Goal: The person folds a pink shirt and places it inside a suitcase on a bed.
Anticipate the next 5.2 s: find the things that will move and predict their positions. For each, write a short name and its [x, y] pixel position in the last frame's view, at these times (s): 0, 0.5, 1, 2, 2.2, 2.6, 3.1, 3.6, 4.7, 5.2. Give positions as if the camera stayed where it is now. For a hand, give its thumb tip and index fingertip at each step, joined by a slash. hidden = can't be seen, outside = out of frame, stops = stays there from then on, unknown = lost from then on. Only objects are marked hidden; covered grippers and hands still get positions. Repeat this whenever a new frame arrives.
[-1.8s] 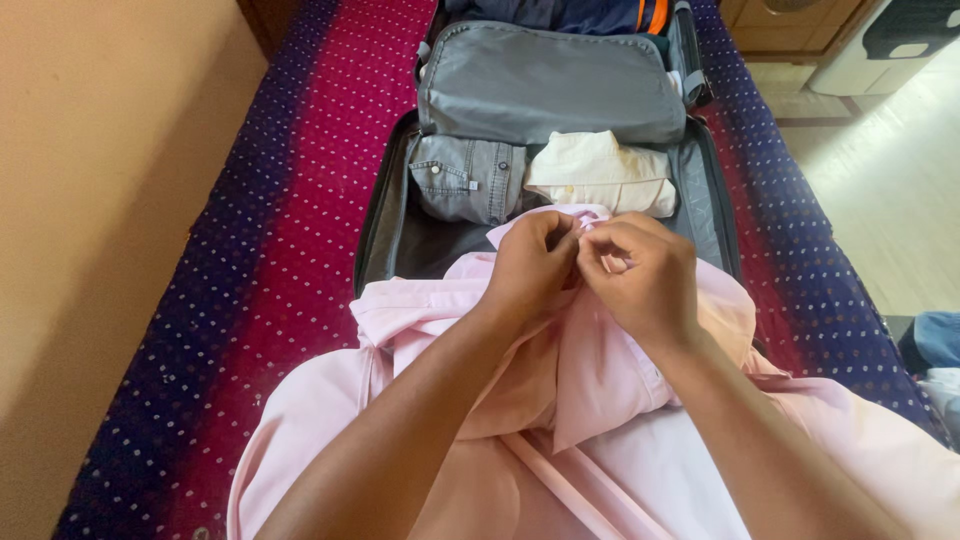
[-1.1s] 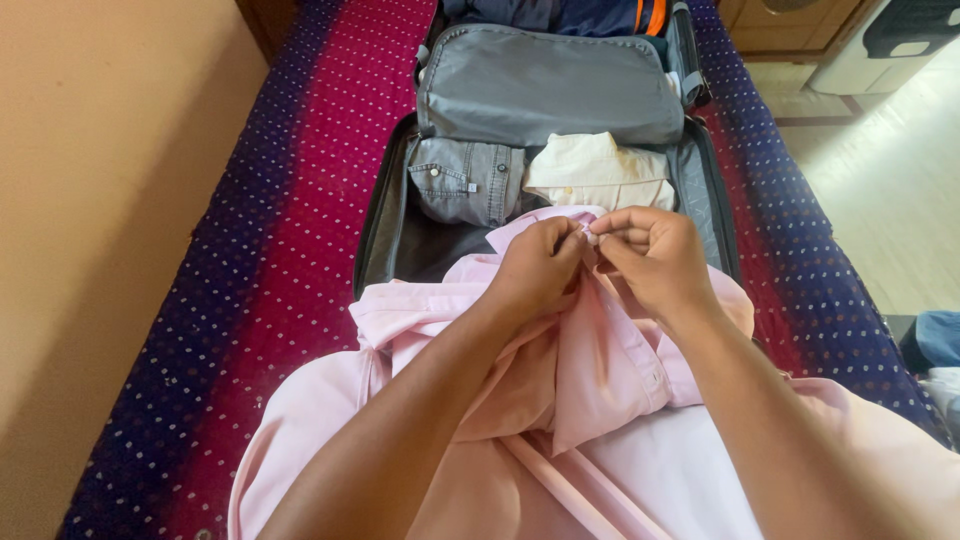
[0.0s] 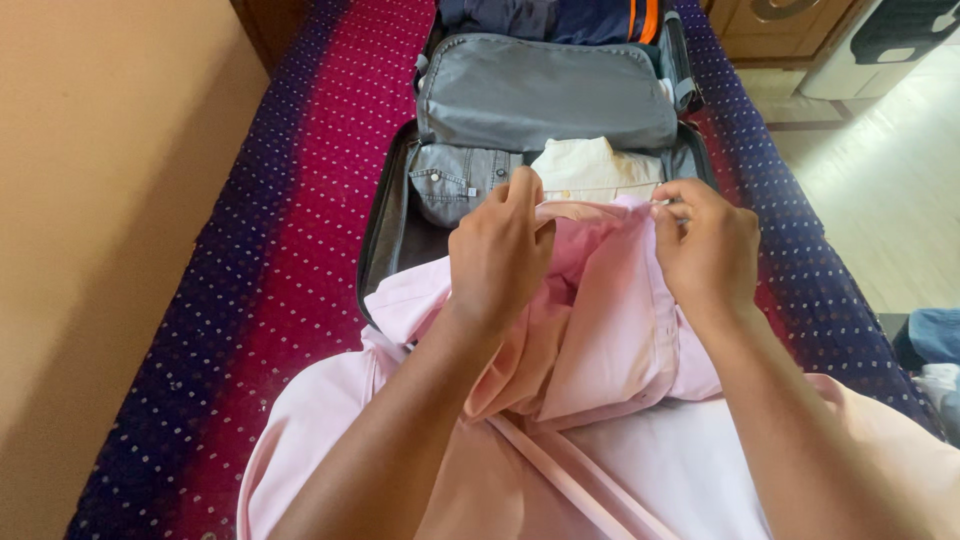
left hand: [541, 218]/[529, 204] [585, 289]/[573, 278] [565, 255]/[554, 251] [586, 244]/[570, 240] [585, 243]/[567, 259] [576, 232]/[565, 249] [577, 251]/[565, 250] [572, 230]/[555, 234] [583, 243]/[573, 246] [591, 241]/[581, 264]
right hand: [655, 207]/[660, 196] [611, 242]/[600, 225] [591, 261]/[610, 234] [602, 248]/[597, 229] [606, 256]/[592, 215] [611, 248]/[603, 196] [606, 235]/[598, 214] [590, 263]/[585, 227] [604, 242]/[612, 217] [606, 243]/[611, 224]

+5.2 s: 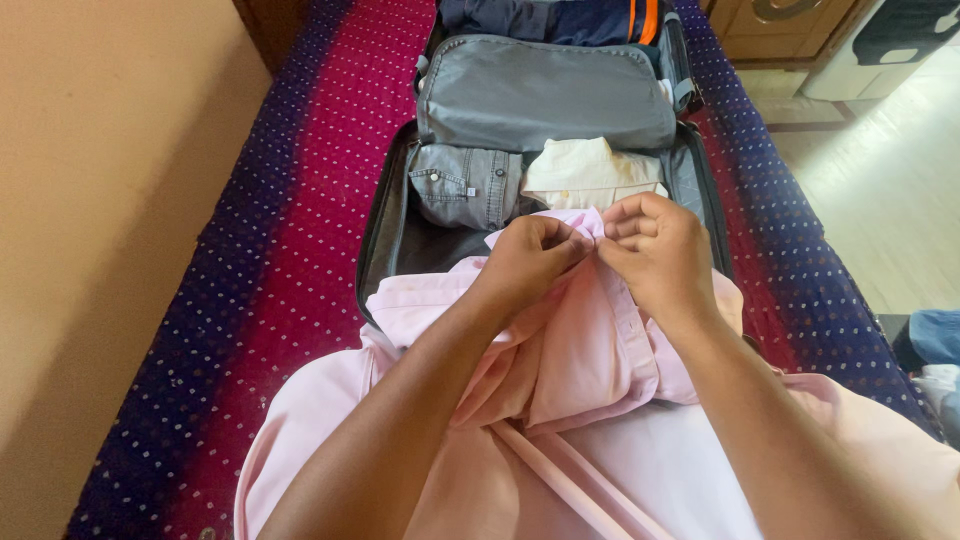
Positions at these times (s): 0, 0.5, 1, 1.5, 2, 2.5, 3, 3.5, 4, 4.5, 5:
left hand: [588, 240]/[579, 263] [579, 246]/[571, 251] [580, 234]/[579, 253] [578, 235]/[572, 249] [584, 232]/[584, 249] [586, 231]/[576, 242] [576, 231]/[562, 213] [590, 244]/[576, 218] [584, 242]/[570, 220] [574, 237]/[565, 208] [585, 258]/[567, 232]
right hand: [603, 242]/[608, 223] [604, 248]/[605, 220] [597, 251]/[600, 223] [587, 251]/[591, 231] [592, 254]/[588, 232] [594, 250]/[590, 230] [591, 248]/[585, 229] [597, 245]/[591, 230] [593, 238]/[588, 245] [597, 232]/[587, 239] [608, 255]/[599, 231]

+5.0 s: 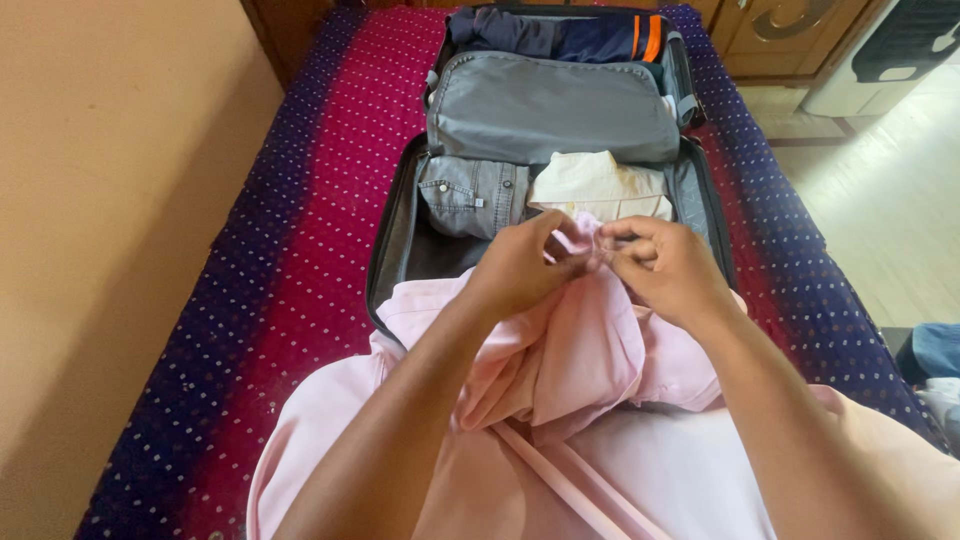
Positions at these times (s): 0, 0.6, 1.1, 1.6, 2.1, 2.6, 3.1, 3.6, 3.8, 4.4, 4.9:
pink button-up shirt: [571, 330] [571, 330] [577, 307] [569, 309] [568, 316] stops
left hand: [592, 265]/[573, 240] [557, 248]/[528, 243] [572, 249]/[579, 231] [572, 238]/[563, 232] [573, 284]/[569, 273] [586, 302]/[592, 289] [557, 237]/[546, 213] [580, 257]/[579, 239] [583, 250]/[577, 234] [595, 254]/[578, 245] [593, 261]/[585, 244]
right hand: [614, 262]/[605, 239] [595, 270]/[586, 233] [656, 216]/[647, 199] [613, 269]/[595, 206] [593, 265]/[577, 218] [597, 263]/[584, 228] [615, 254]/[607, 256] [607, 256]/[593, 230] [605, 252]/[598, 233] [608, 244]/[615, 222] [608, 244]/[615, 230]

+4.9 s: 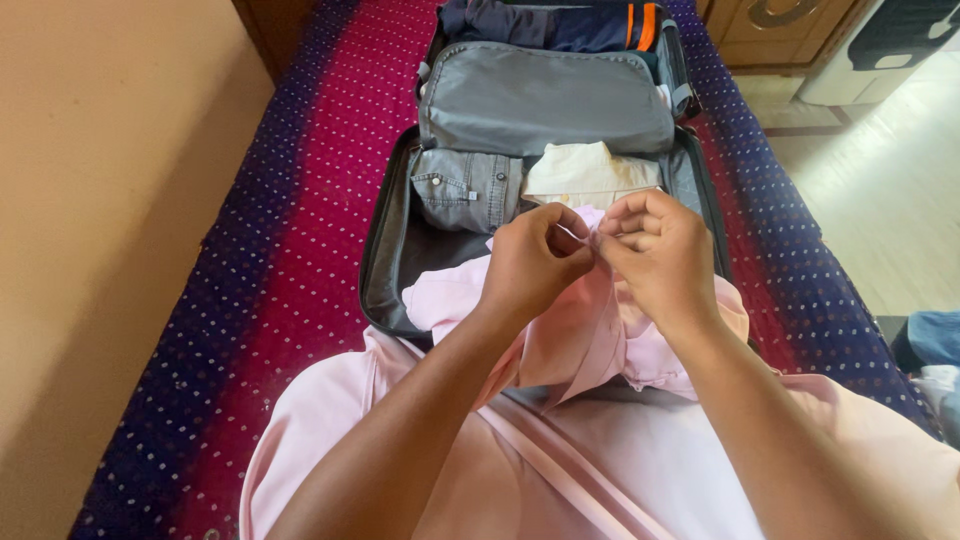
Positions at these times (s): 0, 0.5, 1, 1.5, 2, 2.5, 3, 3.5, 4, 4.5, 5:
left hand: [588, 255]/[580, 238] [581, 239]/[573, 230] [579, 244]/[567, 233] [579, 244]/[565, 237] [582, 241]/[577, 247] [571, 237]/[564, 224] [576, 236]/[570, 223] [579, 255]/[582, 226] [586, 251]/[578, 220] [569, 229]/[558, 212] [539, 253]/[534, 238]
right hand: [603, 238]/[610, 223] [607, 251]/[606, 225] [604, 247]/[599, 223] [604, 244]/[598, 226] [589, 248]/[598, 228] [586, 254]/[585, 232] [587, 254]/[583, 234] [592, 253]/[586, 238] [593, 251]/[587, 240] [577, 257]/[574, 230] [602, 233]/[592, 213]

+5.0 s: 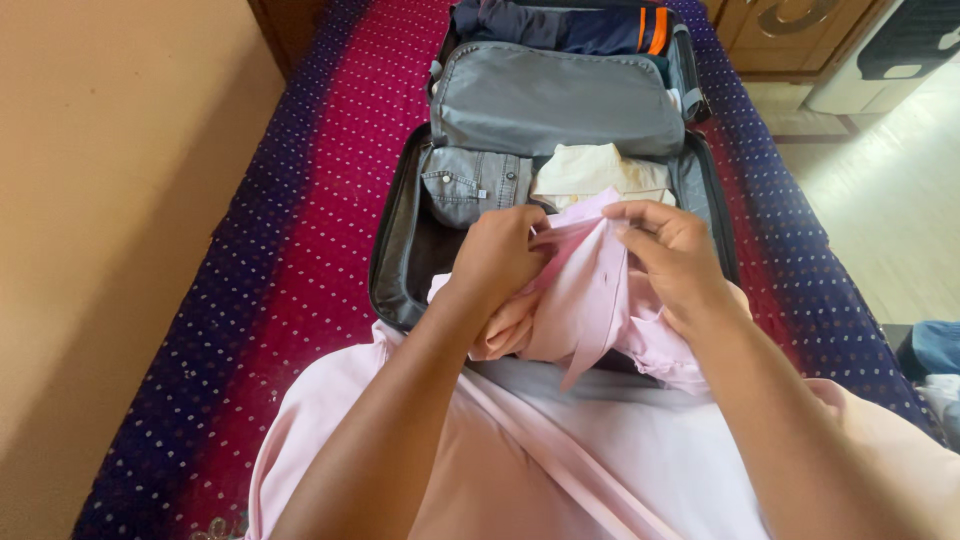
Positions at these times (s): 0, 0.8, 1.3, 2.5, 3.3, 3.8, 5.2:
left hand: [549, 250]/[544, 235] [577, 224]/[580, 244] [581, 241]/[572, 232] [590, 237]/[582, 235] [591, 248]/[593, 238] [600, 245]/[591, 233] [587, 247]/[588, 235]
right hand: [613, 231]/[603, 210] [616, 255]/[611, 168] [633, 246]/[639, 201] [612, 259]/[608, 227] [611, 261]/[606, 236] [618, 252]/[619, 242] [606, 260]/[602, 235]

